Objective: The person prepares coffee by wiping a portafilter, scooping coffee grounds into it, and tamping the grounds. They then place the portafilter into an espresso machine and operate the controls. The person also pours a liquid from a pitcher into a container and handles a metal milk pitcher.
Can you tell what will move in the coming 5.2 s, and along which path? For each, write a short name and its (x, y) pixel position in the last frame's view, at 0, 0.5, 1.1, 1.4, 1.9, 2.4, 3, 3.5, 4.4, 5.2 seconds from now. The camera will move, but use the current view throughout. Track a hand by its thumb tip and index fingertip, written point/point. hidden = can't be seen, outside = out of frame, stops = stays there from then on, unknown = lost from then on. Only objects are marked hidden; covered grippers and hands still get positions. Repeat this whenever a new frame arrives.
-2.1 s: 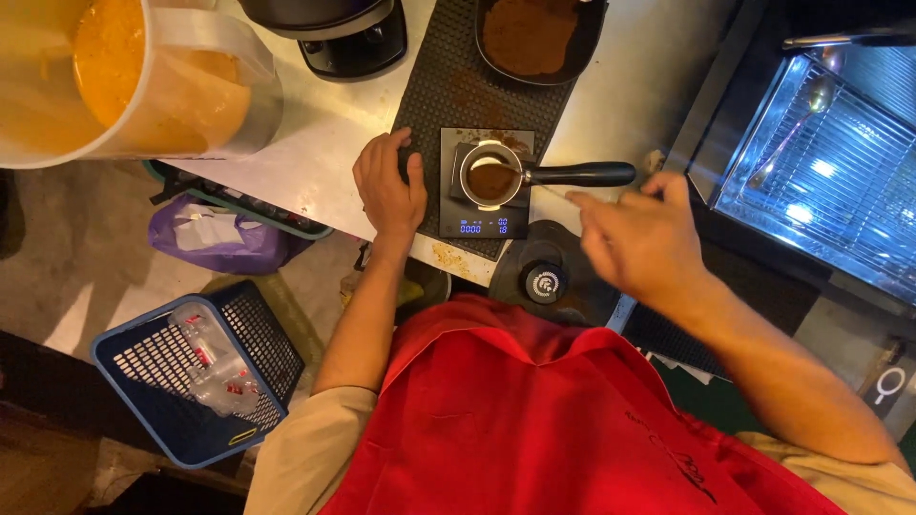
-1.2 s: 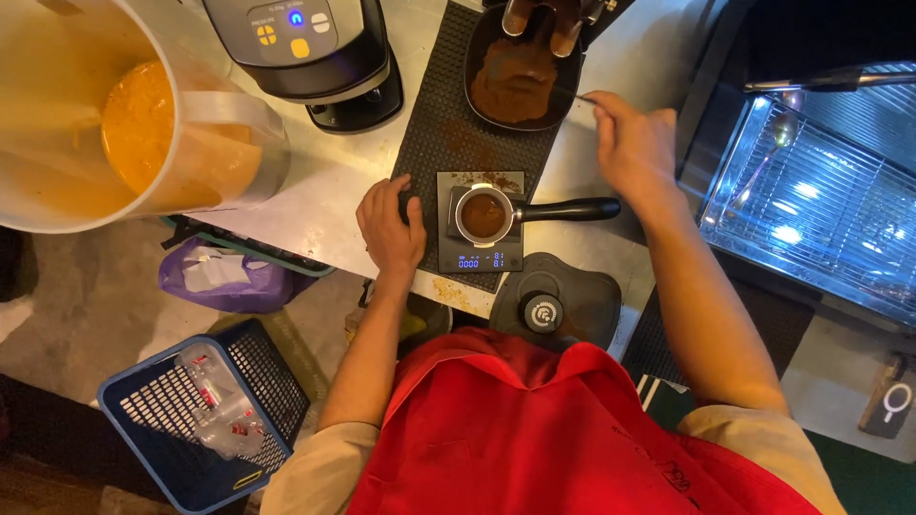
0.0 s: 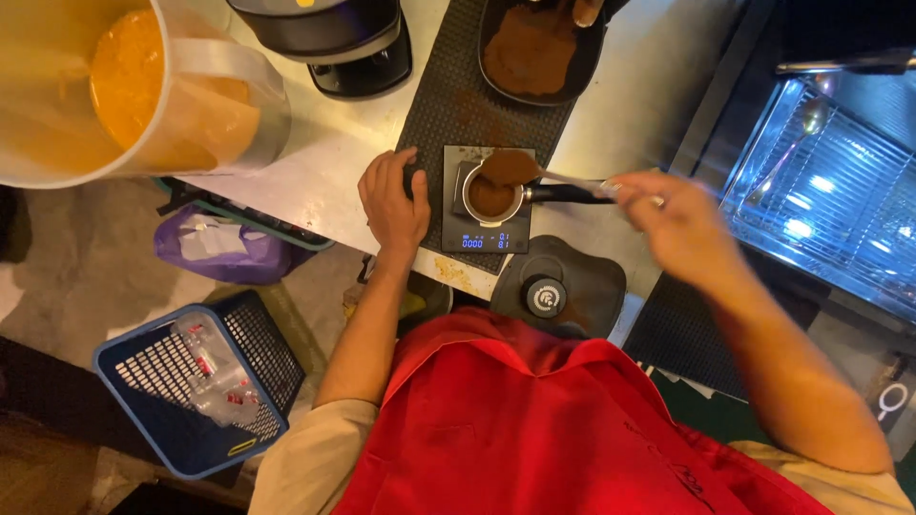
metal spoon: (558, 176) (618, 118) (552, 85) (565, 74) (549, 208) (615, 115) (551, 86) (578, 180) (575, 78) (584, 95)
portafilter with black handle: (535, 193) (535, 193) (535, 193) (535, 193) (535, 193) (535, 193) (535, 193) (535, 193) (535, 193) (609, 319)
metal dosing ring: (492, 193) (492, 193) (492, 193) (492, 193) (492, 193) (492, 193) (492, 193) (492, 193) (492, 193) (589, 299)
left hand: (421, 169)/(413, 152) (417, 172)/(414, 153) (421, 169)/(415, 153) (422, 169)/(415, 154) (421, 170)/(414, 156) (418, 171)/(415, 155) (419, 172)/(417, 155) (419, 172)/(415, 155) (417, 172)/(414, 156) (455, 255)/(450, 232)
right hand: (628, 202)/(605, 200) (651, 171)/(644, 142) (587, 101)/(574, 100) (616, 96)/(601, 107) (596, 238)/(581, 222) (658, 156)/(653, 136) (597, 102)/(575, 107) (635, 202)/(614, 192) (599, 115)/(617, 102) (627, 339)/(617, 364)

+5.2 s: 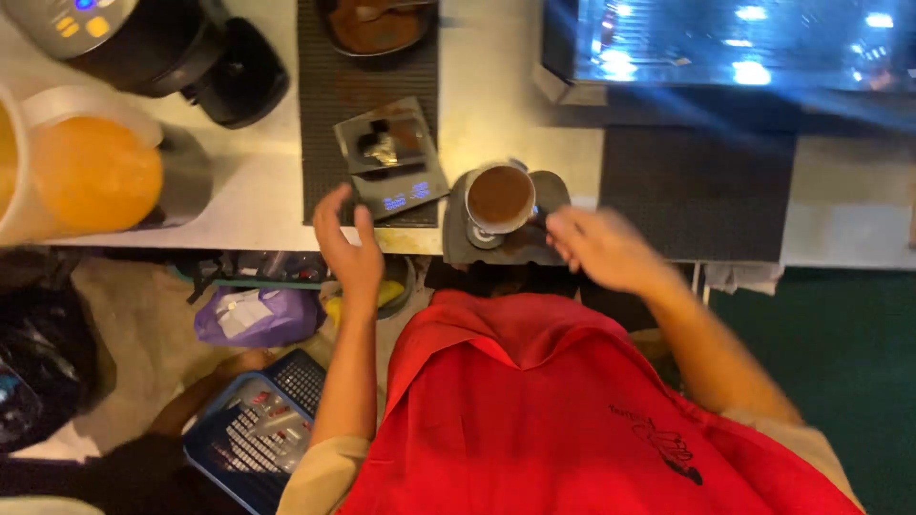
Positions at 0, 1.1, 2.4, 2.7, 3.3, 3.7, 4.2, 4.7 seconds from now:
portafilter with black handle: (530, 210) (533, 291) (540, 290) (541, 290) (541, 292) (540, 285) (550, 302) (421, 215)
metal dosing ring: (499, 197) (543, 268) (546, 216) stops
round black coffee distributor with logo: (484, 235) (484, 235) (540, 266) (539, 267) (539, 266) (499, 216) stops
left hand: (362, 206)/(350, 188) (538, 299)/(561, 246) (553, 295)/(536, 253) (540, 296)/(552, 249) (541, 300)/(562, 271) (531, 258)/(539, 220) (591, 331)/(584, 301) (372, 251)/(316, 225)
right hand: (550, 220)/(556, 252) (535, 315)/(521, 330) (548, 314)/(538, 329) (549, 313)/(540, 328) (551, 313)/(541, 327) (555, 311)/(543, 324) (560, 312)/(549, 319) (445, 243)/(442, 264)

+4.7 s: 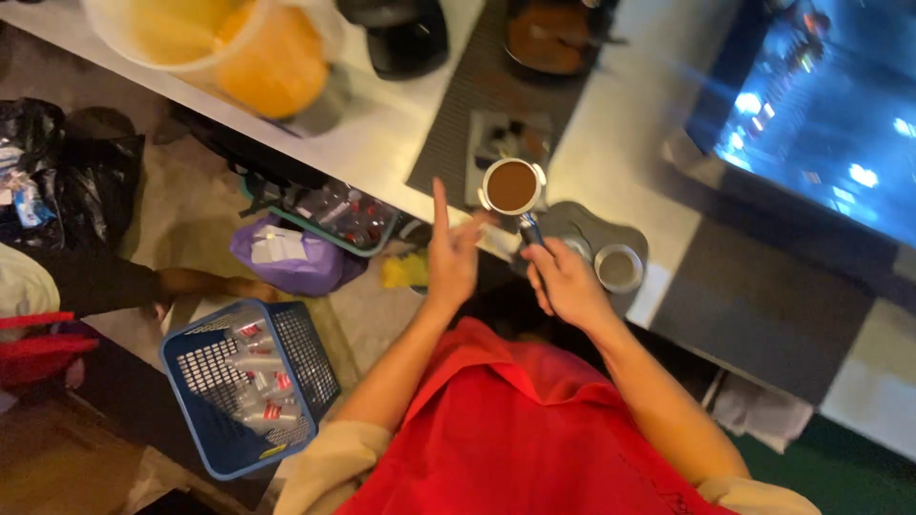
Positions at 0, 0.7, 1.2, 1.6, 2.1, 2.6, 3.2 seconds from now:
portafilter with black handle: (524, 215) (397, 45) (398, 46) (404, 67) (681, 281) (789, 329) (775, 312)
left hand: (474, 225)/(434, 183) (439, 163)/(422, 142) (439, 163)/(420, 144) (436, 177)/(421, 144) (621, 291)/(624, 294) (793, 351)/(790, 344) (775, 330)/(777, 341)
right hand: (535, 247)/(522, 265) (394, 54)/(389, 81) (395, 57)/(388, 79) (406, 86)/(402, 113) (685, 317)/(676, 310) (838, 390)/(838, 374) outside

